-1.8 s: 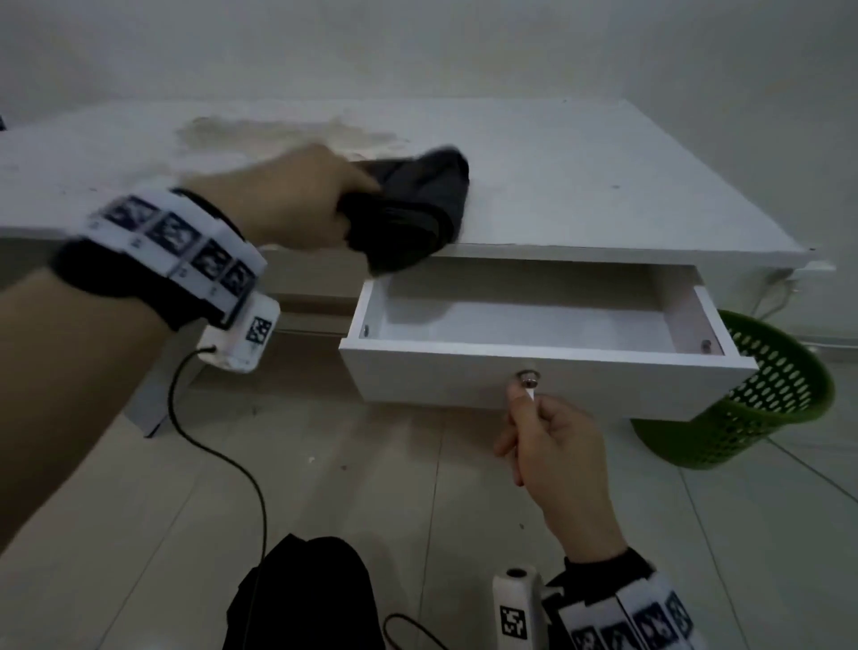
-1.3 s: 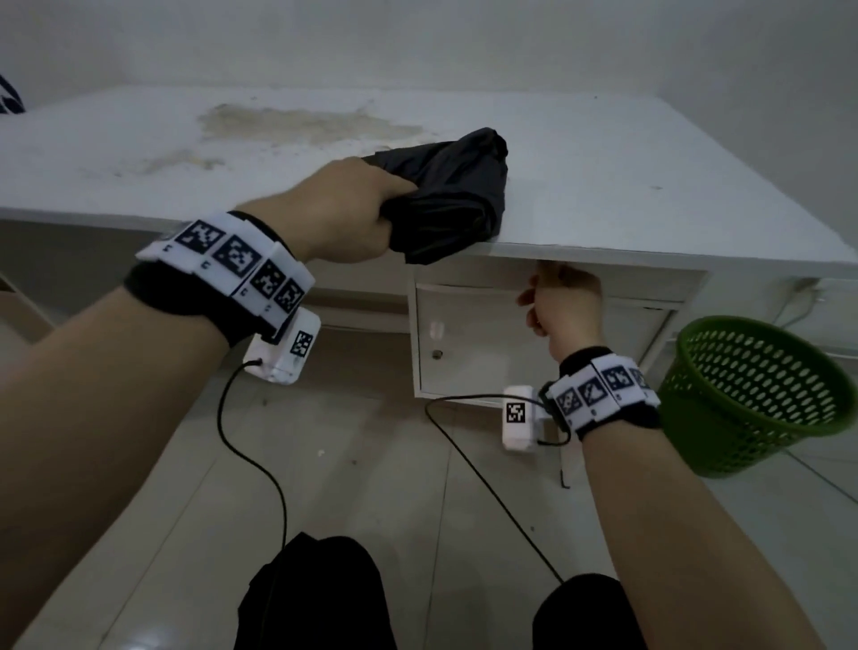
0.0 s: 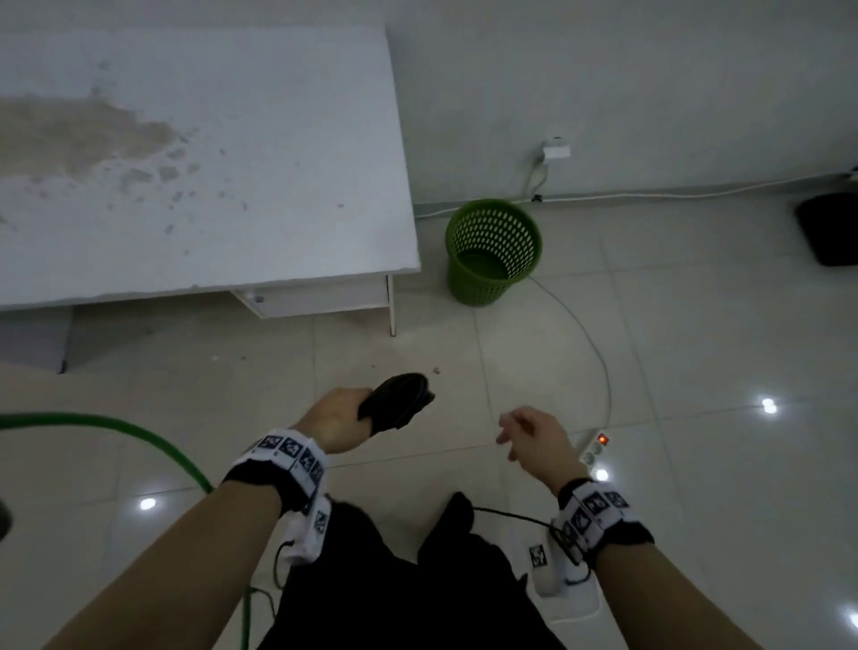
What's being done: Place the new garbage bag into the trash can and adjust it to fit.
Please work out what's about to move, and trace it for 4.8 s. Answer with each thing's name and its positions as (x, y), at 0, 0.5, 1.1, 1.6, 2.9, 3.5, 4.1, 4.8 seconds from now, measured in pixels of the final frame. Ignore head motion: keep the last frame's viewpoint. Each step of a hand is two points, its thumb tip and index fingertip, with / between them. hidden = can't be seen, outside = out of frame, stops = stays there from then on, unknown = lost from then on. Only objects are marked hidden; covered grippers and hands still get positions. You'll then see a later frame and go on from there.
black garbage bag: (397, 401) (459, 315) (537, 211) (500, 229) (495, 219) (518, 220) (504, 222) (515, 206)
left hand: (382, 416)/(375, 420) (451, 324)/(451, 333) (537, 222)/(536, 216) (500, 236)/(495, 226) (467, 210)/(474, 203) (479, 185)/(473, 206) (489, 170)/(483, 180) (470, 193)/(461, 178)
right hand: (504, 418)/(502, 431) (551, 271)/(548, 283) (545, 207)/(544, 202) (511, 234)/(505, 221) (535, 193)/(539, 188) (560, 171)/(556, 169) (542, 176)/(544, 170) (548, 162)/(542, 158)

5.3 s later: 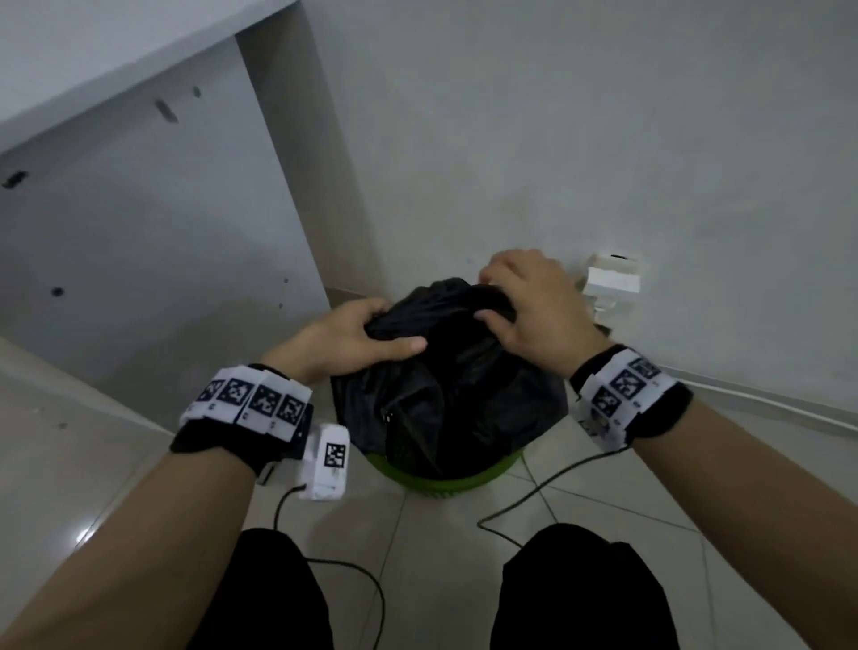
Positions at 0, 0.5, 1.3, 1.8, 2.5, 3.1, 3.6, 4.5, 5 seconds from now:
black garbage bag: (442, 382) (413, 378) (435, 373) (440, 383) (438, 377) (446, 389) (435, 417) (435, 425) (443, 487)
green perforated trash can: (442, 456) (442, 456) (442, 456) (442, 456) (442, 456) (442, 456) (442, 456) (416, 434) (416, 474)
left hand: (421, 339)/(408, 336) (323, 270)/(339, 280) (340, 318)/(350, 321) (352, 318)/(351, 315) (372, 322)/(381, 320) (346, 384)/(333, 401) (329, 434)/(350, 432) (386, 436)/(368, 418) (357, 451)/(369, 428)
right hand: (481, 317)/(486, 286) (477, 462)/(480, 465) (532, 343)/(537, 344) (510, 372)/(505, 370) (498, 340)/(499, 322) (540, 378)/(539, 386) (537, 453)/(520, 452) (525, 414)/(500, 425) (520, 391)/(508, 413)

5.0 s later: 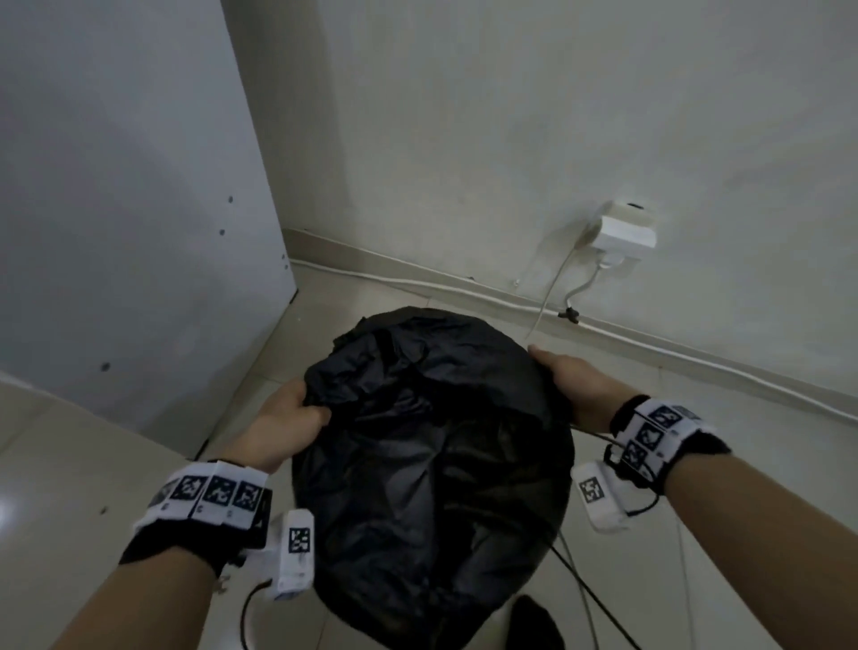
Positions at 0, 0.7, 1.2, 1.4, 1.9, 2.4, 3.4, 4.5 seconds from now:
black garbage bag: (436, 462) (449, 460) (446, 445) (434, 448) (482, 449) (487, 469) (477, 464) (381, 340)
green perforated trash can: (436, 449) (453, 445) (453, 431) (448, 434) (476, 444) (482, 454) (468, 453) (385, 339)
left hand: (329, 419)/(343, 391) (365, 374)/(360, 361) (352, 380)/(349, 354) (361, 397)/(354, 365) (380, 430)/(387, 392) (380, 427)/(399, 400) (370, 419)/(391, 394) (277, 402)/(289, 382)
right hand: (527, 350)/(509, 376) (557, 441)/(543, 449) (604, 337)/(603, 331) (433, 409)/(427, 396) (392, 445)/(403, 416) (424, 426)/(439, 407) (413, 475)/(424, 456) (478, 403)/(476, 391)

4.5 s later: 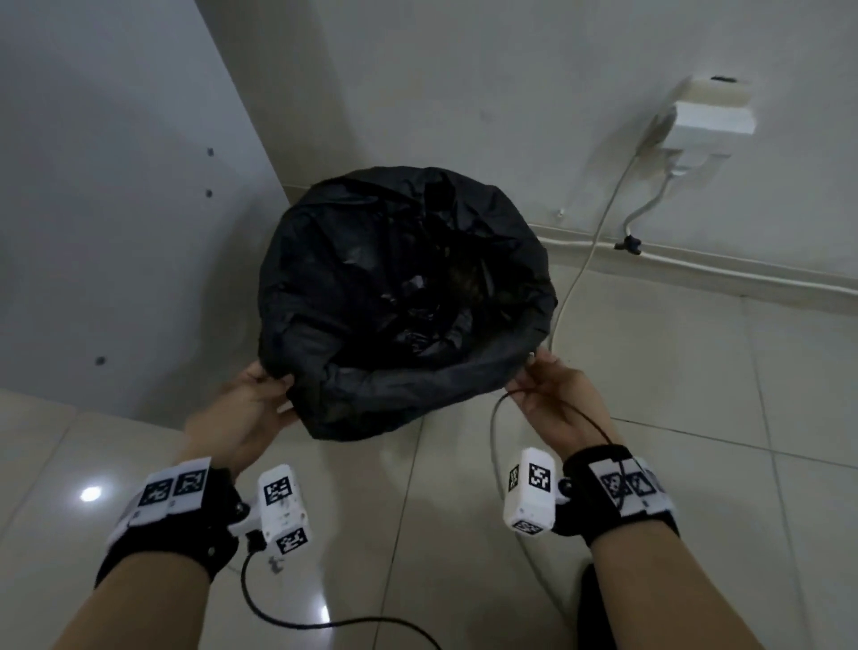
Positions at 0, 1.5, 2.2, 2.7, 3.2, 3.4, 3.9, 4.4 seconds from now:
black garbage bag: (405, 298) (401, 274) (401, 270) stops
left hand: (298, 380)/(308, 356) (391, 389)/(405, 381) (406, 387)/(412, 370) (400, 386)/(411, 379) (425, 387)/(435, 389) (429, 385)/(429, 373) (427, 381)/(437, 387) (436, 378)/(430, 368)
right hand: (529, 360)/(525, 346) (394, 388)/(390, 387) (445, 395)/(443, 380) (422, 404)/(414, 390) (428, 404)/(420, 400) (434, 402)/(444, 388) (432, 394)/(425, 399) (423, 403)/(430, 387)

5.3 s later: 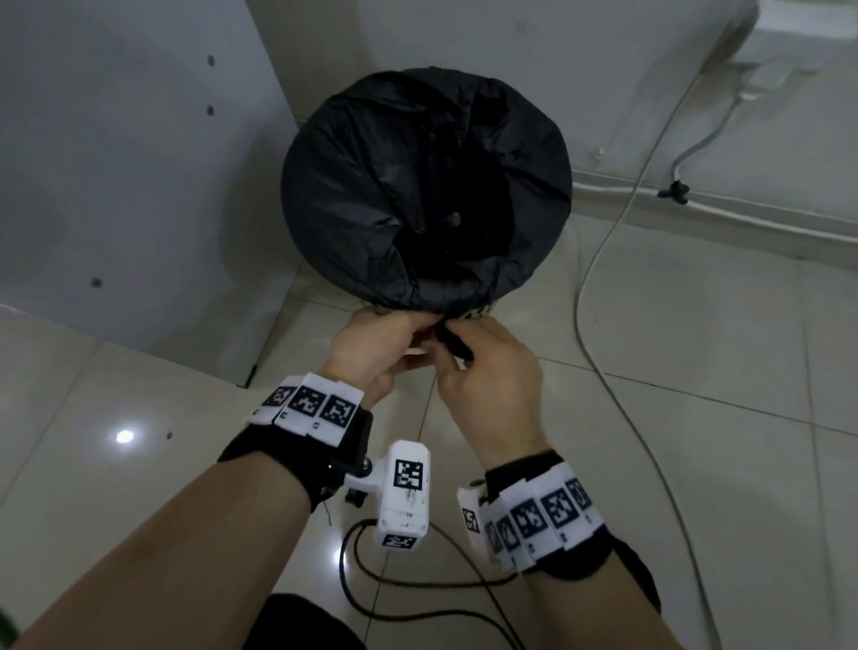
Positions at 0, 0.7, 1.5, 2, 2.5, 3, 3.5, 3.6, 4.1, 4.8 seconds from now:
black garbage bag: (426, 192) (432, 190) (443, 194) (434, 193) (438, 189) (487, 170) (440, 174) (446, 171) (451, 169) (452, 179)
green perforated trash can: (426, 208) (426, 208) (426, 208) (426, 208) (426, 208) (483, 190) (442, 199) (447, 197) (451, 201) (451, 212)
left hand: (443, 316)/(442, 310) (442, 318)/(445, 307) (450, 324)/(463, 318) (463, 318)/(463, 317) (461, 317)/(464, 313) (436, 274)/(457, 289) (431, 259)/(453, 272) (431, 258)/(447, 268) (406, 259)/(415, 247) (367, 250)/(368, 244)
right hand: (439, 343)/(440, 328) (454, 322)/(472, 323) (471, 329)/(463, 325) (493, 308)/(477, 316) (478, 274)/(478, 286) (467, 280)/(461, 288) (477, 255)/(453, 266) (476, 258)/(457, 262) (475, 260)/(473, 268) (529, 250)/(508, 275)

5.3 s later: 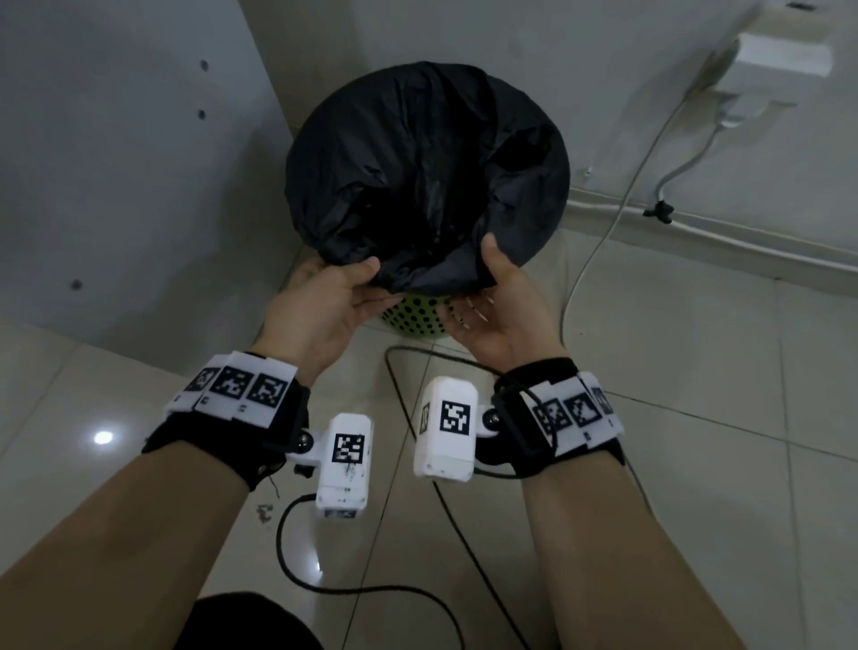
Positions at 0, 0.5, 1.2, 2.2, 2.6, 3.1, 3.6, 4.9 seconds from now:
black garbage bag: (428, 178) (446, 173) (444, 183) (452, 186) (458, 183) (460, 190) (468, 183) (470, 178)
green perforated trash can: (426, 210) (443, 204) (445, 215) (453, 219) (458, 213) (461, 222) (468, 216) (470, 210)
left hand: (376, 263)/(374, 251) (382, 248)/(380, 248) (328, 201)/(357, 229) (334, 189)/(341, 201) (347, 201)/(354, 202) (346, 206)/(343, 190) (361, 212)/(354, 191) (366, 223)/(376, 230)
right hand: (479, 238)/(464, 253) (472, 244)/(466, 252) (508, 240)/(501, 239) (520, 242)/(504, 250) (517, 246)/(508, 250) (534, 251)/(517, 269) (537, 252)/(530, 257) (494, 262)/(485, 259)

